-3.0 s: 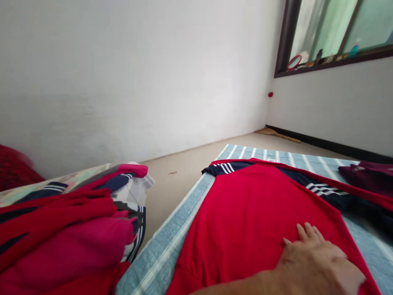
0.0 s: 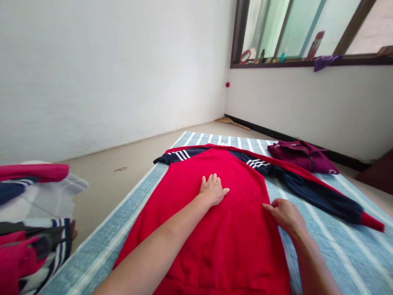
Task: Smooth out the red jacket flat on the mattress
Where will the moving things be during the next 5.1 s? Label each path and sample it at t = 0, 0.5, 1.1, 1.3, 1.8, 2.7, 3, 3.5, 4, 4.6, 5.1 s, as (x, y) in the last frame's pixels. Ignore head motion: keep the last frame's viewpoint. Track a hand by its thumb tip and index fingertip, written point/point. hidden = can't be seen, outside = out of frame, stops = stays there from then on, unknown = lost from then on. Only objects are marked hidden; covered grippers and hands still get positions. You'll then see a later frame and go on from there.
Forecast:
right hand: (264, 203)/(270, 212) (274, 204)/(275, 213) (273, 218)/(279, 229) (276, 218)/(280, 230) (275, 217)/(279, 229) (277, 226)/(287, 240) (280, 227)/(285, 232) (283, 274)/(272, 273) (295, 289)/(270, 282) (300, 289)/outside outside

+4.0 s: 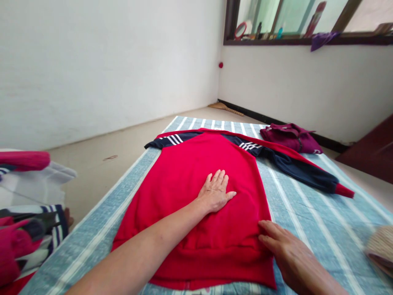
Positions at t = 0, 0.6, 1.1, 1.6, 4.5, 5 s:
left hand: (235, 193)/(228, 177) (235, 193)/(228, 178) (236, 193)/(229, 178) (236, 194)/(229, 178) (240, 203)/(232, 185) (243, 217)/(235, 194)
right hand: (275, 245)/(256, 243) (280, 245)/(268, 254) (285, 250)/(277, 261) (219, 283)/(211, 269) unknown

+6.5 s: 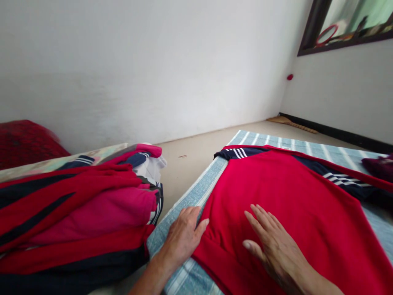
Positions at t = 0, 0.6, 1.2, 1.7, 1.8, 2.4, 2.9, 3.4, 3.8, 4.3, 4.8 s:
left hand: (205, 218)/(204, 214) (206, 238)/(200, 237) (200, 236)/(198, 232) (201, 238)/(203, 232) (209, 241)/(213, 243) (215, 248)/(219, 257) (215, 245)/(217, 254) (210, 240)/(212, 251) (208, 236)/(208, 243) (198, 222)/(198, 231) (180, 205)/(181, 203)
right hand: (244, 241)/(245, 215) (228, 233)/(232, 210) (228, 235)/(232, 211) unknown

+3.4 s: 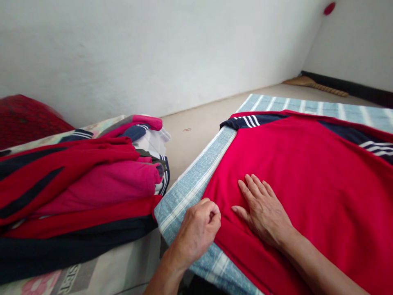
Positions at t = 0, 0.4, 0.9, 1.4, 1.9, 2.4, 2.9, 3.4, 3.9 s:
red jacket with navy striped sleeves: (303, 185) (301, 184) (296, 183) (294, 182) (296, 179) (295, 178) (292, 176) (288, 173) (289, 172)
left hand: (214, 213)/(216, 223) (212, 210)/(211, 216) (199, 197)/(201, 205) (180, 178)/(182, 176) (209, 200)/(207, 199) (201, 193)/(201, 202) (199, 191)/(197, 200) (197, 189)/(198, 198) (207, 176)/(202, 178)

